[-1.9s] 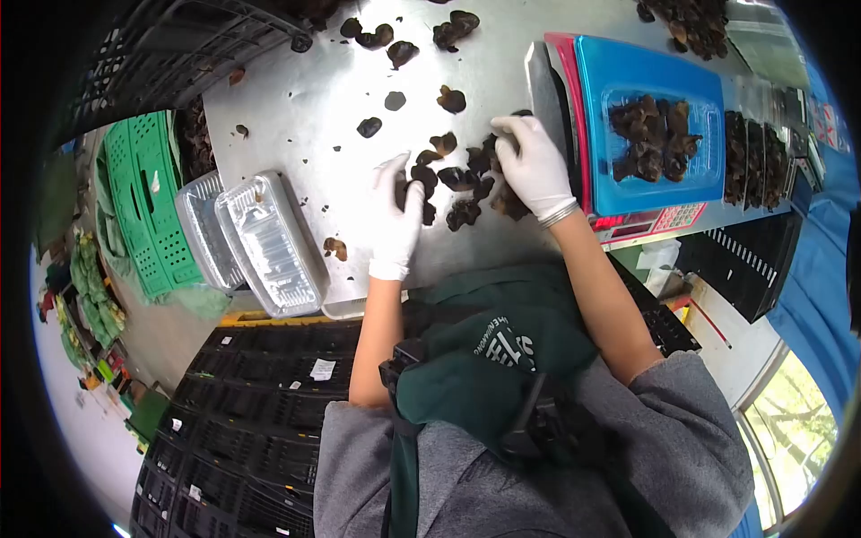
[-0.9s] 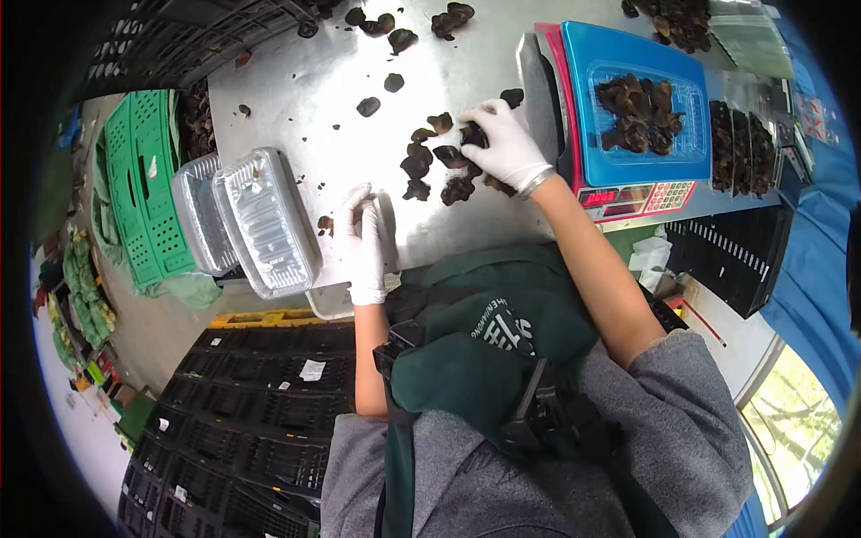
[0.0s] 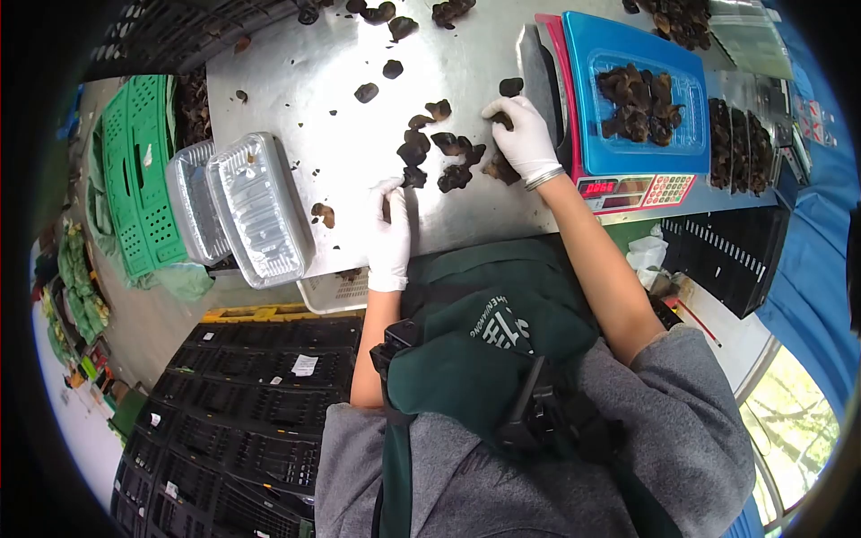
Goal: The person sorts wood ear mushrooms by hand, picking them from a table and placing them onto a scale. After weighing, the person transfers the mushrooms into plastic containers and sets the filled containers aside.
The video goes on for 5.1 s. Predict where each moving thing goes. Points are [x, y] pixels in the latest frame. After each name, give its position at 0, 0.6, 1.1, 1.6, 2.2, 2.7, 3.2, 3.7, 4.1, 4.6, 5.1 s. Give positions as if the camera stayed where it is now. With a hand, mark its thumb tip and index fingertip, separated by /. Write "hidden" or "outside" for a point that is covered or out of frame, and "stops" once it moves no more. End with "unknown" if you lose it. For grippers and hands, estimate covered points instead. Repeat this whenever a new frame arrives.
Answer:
small dark mushroom piece: [511, 86] [511, 86] [511, 86] [510, 87] [431, 109] [411, 97] hidden hidden hidden hidden hidden
small dark mushroom piece: [413, 176] [391, 166] [363, 250] hidden hidden hidden hidden hidden hidden hidden hidden
handful of wood ear mushrooms: [456, 151] [470, 147] [473, 153] [433, 167] [425, 174] [425, 174] [433, 168] [571, 131] [689, 118] hidden hidden
curled wood ear mushroom clump: [452, 11] [452, 11] [452, 11] [452, 11] [452, 11] [452, 11] [452, 11] [452, 11] [452, 11] [452, 11] [443, 56]
left hand: [405, 195]/[408, 187] [385, 186]/[377, 162] [377, 247]/[368, 233] [443, 203]/[390, 141] [408, 197]/[371, 164] [429, 224]/[376, 187] [413, 186]/[395, 135] [563, 143]/[574, 100] [669, 119]/[692, 81] [435, 90]/[405, 52] [386, 61]/[368, 40]
right hand: [493, 127]/[481, 116] [492, 160]/[489, 145] [521, 156]/[523, 125] [499, 98]/[505, 73] [422, 118]/[421, 113] [403, 122]/[401, 108] [449, 191]/[429, 136] [579, 154]/[589, 102] [677, 141]/[700, 97] [503, 138]/[492, 104] [447, 56]/[444, 35]

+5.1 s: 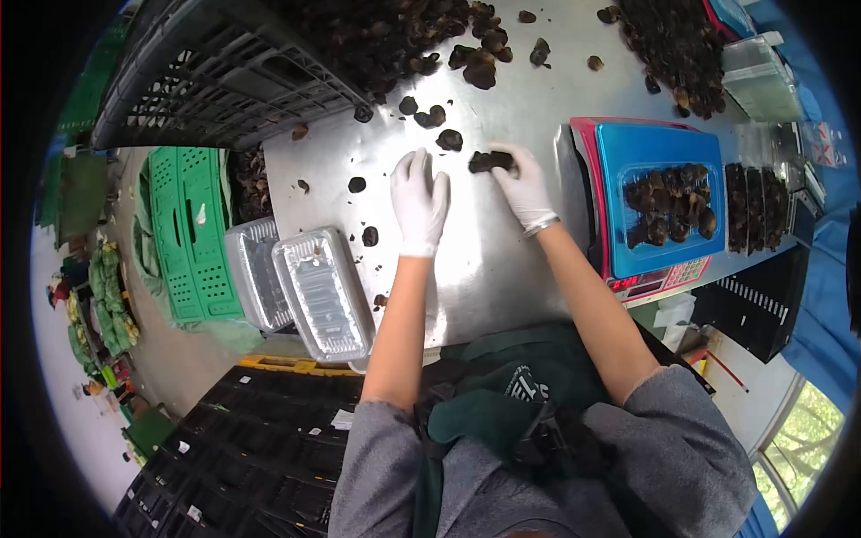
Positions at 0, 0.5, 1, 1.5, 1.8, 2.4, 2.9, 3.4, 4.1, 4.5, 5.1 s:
curled wood ear mushroom clump: [490, 161] [509, 156] [458, 223] [408, 246] [411, 250] [625, 223] hidden hidden hidden hidden hidden
small black mushroom piece: [449, 140] [393, 214] [370, 210] stops
small curved mushroom piece: [430, 117] [430, 117] [430, 117] [426, 116] [464, 140] hidden hidden hidden hidden hidden hidden
left hand: [441, 174]/[424, 151] [398, 211]/[395, 210] [432, 227]/[440, 198] [421, 267]/[393, 230] [426, 274]/[389, 229] [470, 310]/[448, 257] [499, 273]/[495, 240] [473, 214]/[451, 178] [444, 154]/[419, 121] [429, 130]/[405, 100] [449, 219]/[443, 205]
right hand: [494, 166]/[491, 145] [529, 152]/[505, 143] [490, 209]/[482, 166] [430, 118]/[426, 101] [469, 139]/[460, 134] [634, 225]/[626, 193] [523, 172]/[529, 132] [366, 159]/[355, 142] [376, 73]/[379, 64] [460, 92]/[467, 60] [514, 168]/[527, 133]

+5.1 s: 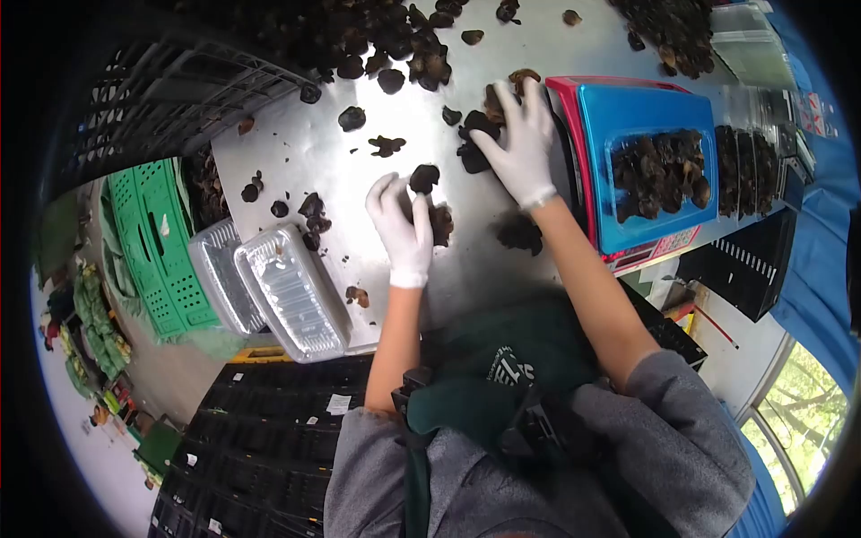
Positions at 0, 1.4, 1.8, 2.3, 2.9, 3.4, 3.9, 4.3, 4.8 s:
large brown wood ear mushroom: [439, 223] [429, 297] [433, 305] [419, 300] [386, 378] hidden hidden hidden hidden
dark ruffled mushroom cluster: [519, 234] [519, 234] [519, 234] [519, 234] [519, 234] [458, 286] [398, 303] [386, 303] [395, 327]
smooth black wood ear mushroom: [474, 157] [474, 157] [474, 157] [474, 157] [474, 157] [474, 157] [484, 263] [459, 311] [468, 294]
left hand: [414, 201]/[406, 186] [327, 358]/[367, 295] [352, 353]/[377, 297] [412, 344]/[383, 292] [393, 389]/[376, 374] [428, 280]/[467, 264] [347, 328]/[394, 287] [359, 343]/[357, 298] [442, 355]/[332, 330]
right hand: [483, 137]/[496, 98] [451, 318]/[418, 280] [453, 327]/[421, 288] [457, 327]/[419, 284] [508, 288]/[497, 262] [488, 283]/[475, 251] [500, 265]/[464, 254] [479, 321]/[437, 300] [466, 320]/[451, 284]

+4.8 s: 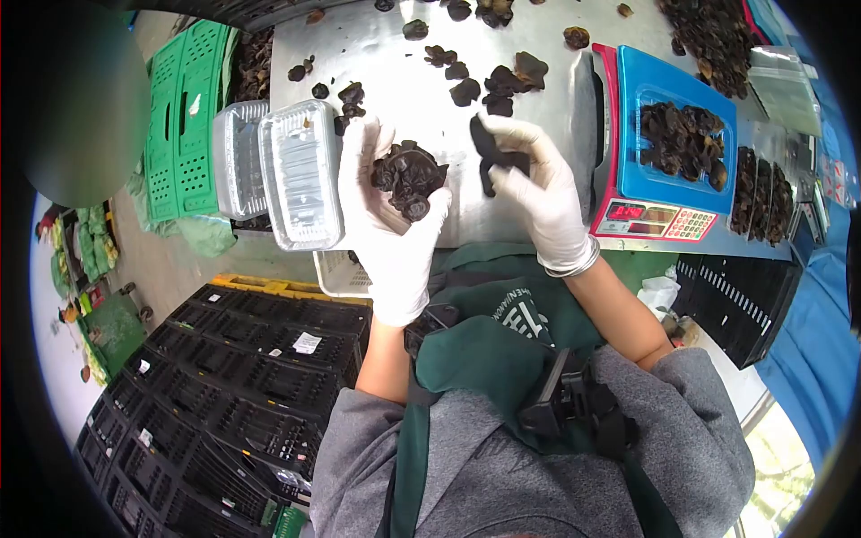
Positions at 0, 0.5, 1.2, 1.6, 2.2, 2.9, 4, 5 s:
dark ruffled mushroom cluster: [409, 178] [458, 183] [713, 157] [690, 146] hidden hidden hidden hidden
dark lobed mushroom cluster: [500, 90] [500, 90] [500, 90] [500, 90] [494, 102] [542, 124] [520, 116] [520, 116]
rounded dark mushroom piece: [465, 91] [465, 91] [465, 91] [465, 91] [469, 99] [460, 127] [463, 110] [463, 110]
left hand: [458, 189]/[355, 125] [469, 235]/[392, 122] [422, 182]/[378, 107] [433, 156]/[407, 105] [474, 105]/[474, 80] [478, 139]/[461, 105] [647, 119]/[648, 107] [526, 141]/[517, 137]
right hand: [489, 172]/[483, 134] [464, 197]/[443, 143] [723, 160]/[739, 130] [688, 152]/[704, 119] [502, 103]/[485, 88] [549, 136]/[554, 110] [682, 129]/[682, 119] [734, 163]/[743, 150]

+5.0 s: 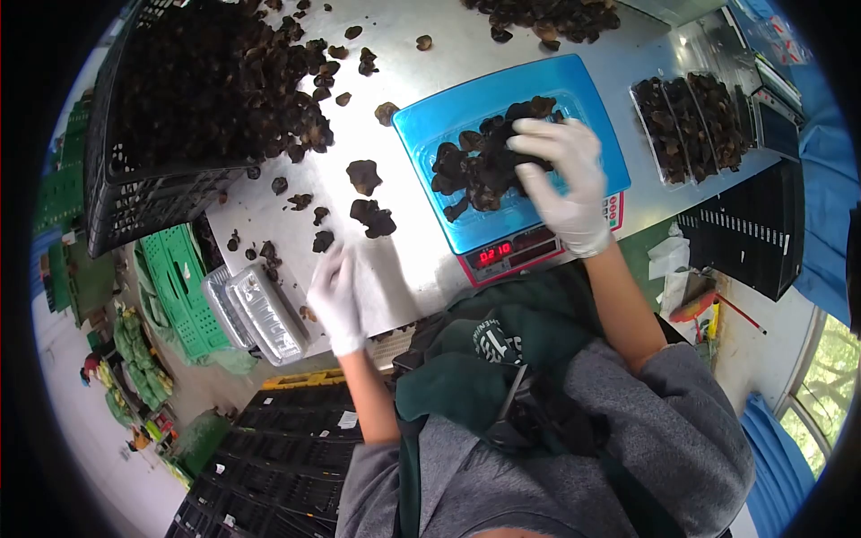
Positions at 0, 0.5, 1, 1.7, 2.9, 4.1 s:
clear plastic container of mushrooms: [500, 156] [500, 156] [500, 156] [671, 142] [666, 132] [666, 132]
clear ribbed plastic container: [266, 315] [266, 315] [266, 315] [266, 315] [266, 315] [265, 395]
left hand: [350, 260]/[346, 258] [395, 257]/[381, 218] [439, 193]/[423, 158] [638, 81]/[639, 70] [349, 181]/[342, 170] [260, 410]/[258, 402]
right hand: [526, 164]/[520, 145] [572, 165]/[568, 142] [603, 142]/[604, 124] [719, 201]/[720, 205] [723, 209]/[721, 204] [575, 190]/[560, 178]

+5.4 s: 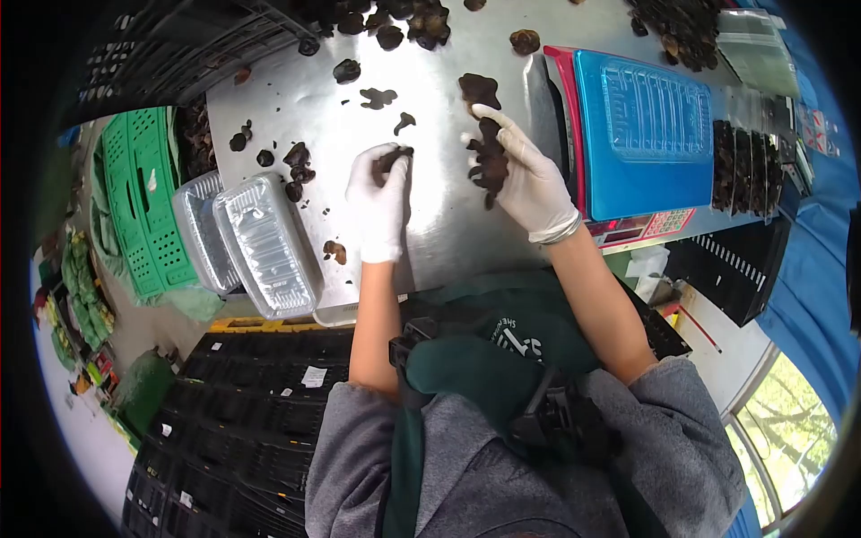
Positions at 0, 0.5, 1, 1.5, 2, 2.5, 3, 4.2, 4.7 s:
dark lobed mushroom cluster: [488, 161] [489, 177] [466, 186] [429, 217] [412, 226] [705, 146] [651, 119] stops
rounded dark mushroom piece: [390, 163] [441, 197] [508, 245] [511, 227] [514, 206] hidden hidden hidden hidden
flat brown wood ear mushroom: [479, 91] [479, 91] [479, 91] [479, 91] [479, 91] [479, 91] [468, 85] [600, 130] hidden
left hand: [404, 161]/[391, 145] [493, 214]/[483, 152] [433, 201]/[467, 173] [464, 236]/[354, 191] [456, 244]/[330, 209] [523, 252]/[505, 186] [508, 206]/[506, 174] [506, 146]/[495, 93] [395, 144]/[357, 114]
right hand: [506, 128]/[476, 110] [526, 122]/[462, 127] [495, 184]/[472, 140] [482, 260]/[456, 251] [559, 199]/[484, 163] [670, 136]/[685, 103] [461, 115]/[454, 80] [575, 128]/[578, 98] [395, 98]/[385, 80]

